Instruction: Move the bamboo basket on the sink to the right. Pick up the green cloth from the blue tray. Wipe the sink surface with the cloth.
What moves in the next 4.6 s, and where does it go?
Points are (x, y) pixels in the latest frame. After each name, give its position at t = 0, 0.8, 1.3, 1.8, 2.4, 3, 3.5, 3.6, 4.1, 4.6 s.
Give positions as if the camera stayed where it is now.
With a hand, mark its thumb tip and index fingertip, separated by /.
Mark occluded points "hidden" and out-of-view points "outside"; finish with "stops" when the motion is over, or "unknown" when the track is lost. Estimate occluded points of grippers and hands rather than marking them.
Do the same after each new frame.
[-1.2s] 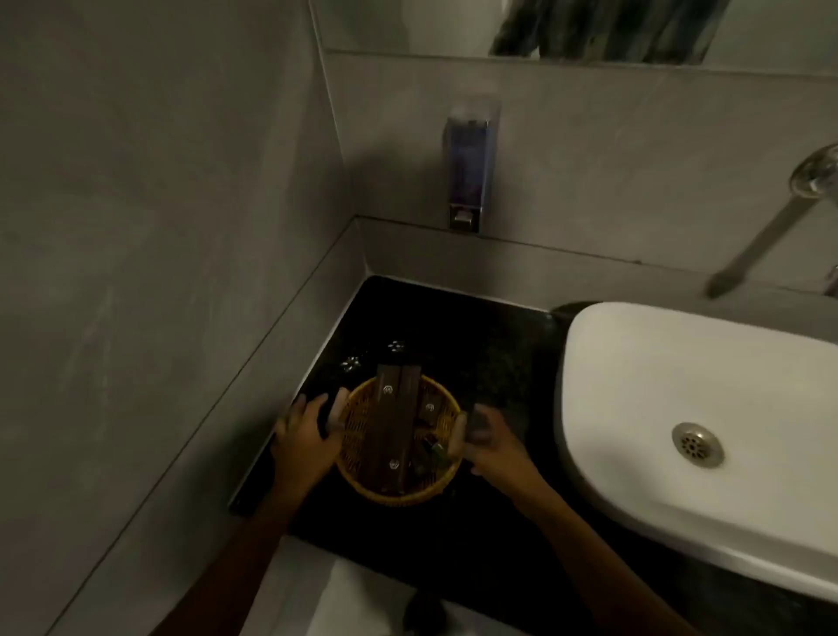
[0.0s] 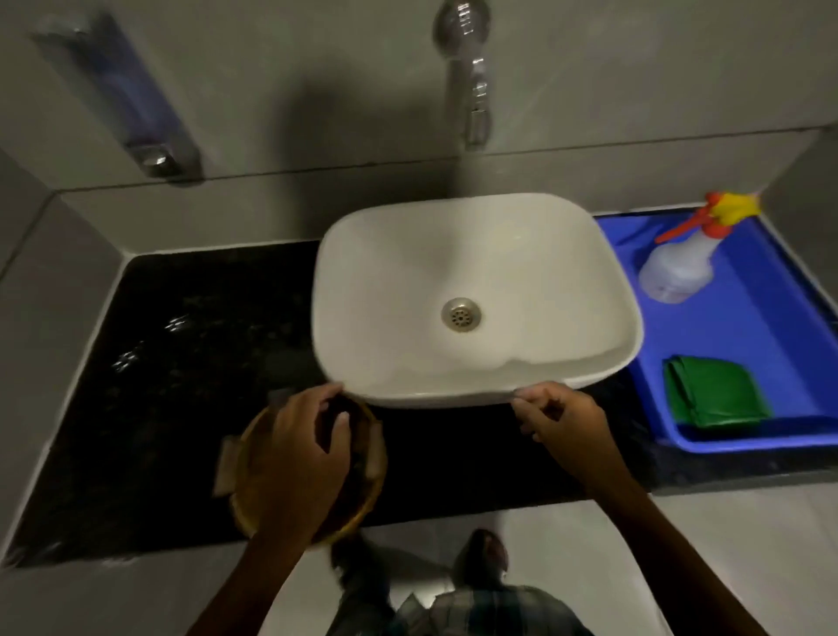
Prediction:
folded green cloth: (715, 392) (716, 380) (721, 337) (202, 416) (76, 489) (106, 359) (158, 348) (136, 353) (193, 282) (180, 355)
left hand: (340, 414)/(338, 389) (689, 432)/(711, 407) (681, 354)/(680, 338) (196, 410)/(173, 378) (142, 474)/(110, 451) (147, 347)/(114, 339) (184, 352)/(175, 328) (168, 352)/(154, 329) (213, 289)/(213, 269) (124, 356)/(121, 341)
right hand: (516, 405)/(517, 409) (722, 385)/(742, 392) (736, 340)/(695, 322) (242, 401)/(252, 391) (201, 356)/(233, 327) (215, 331)/(246, 303) (226, 327)/(247, 303) stops

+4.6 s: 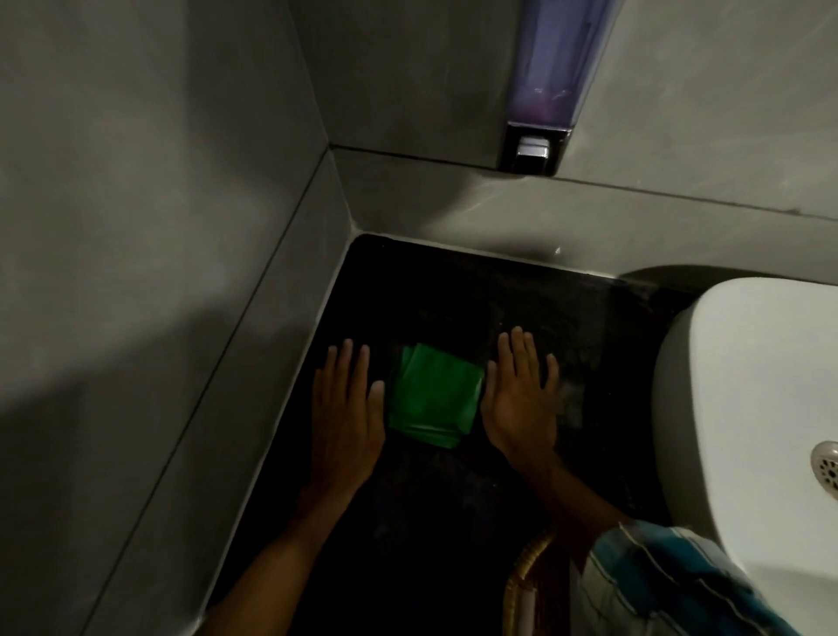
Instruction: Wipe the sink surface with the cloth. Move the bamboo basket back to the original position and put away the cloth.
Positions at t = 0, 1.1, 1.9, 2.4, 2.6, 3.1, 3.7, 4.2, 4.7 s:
round bamboo basket with toiletry boxes: (557, 597) (557, 597) (557, 597) (557, 597) (557, 597) (546, 601) (443, 516) stops
folded green cloth: (435, 395) (533, 368) (510, 358) (487, 351) (487, 351) (487, 351) (487, 351) (506, 351) outside
left hand: (378, 380)/(365, 350) (349, 419)/(339, 382) (351, 417)/(341, 382) (352, 419)/(345, 382) (446, 476)/(450, 441) (462, 563)/(467, 508) (448, 372)/(433, 342) (524, 347)/(496, 317) outside
right hand: (495, 367)/(505, 338) (505, 365)/(540, 334) (488, 358)/(522, 325) (534, 444)/(547, 385) (674, 597)/(664, 547) outside/(678, 624) (568, 555)/(584, 506) (781, 621)/(788, 594) outside

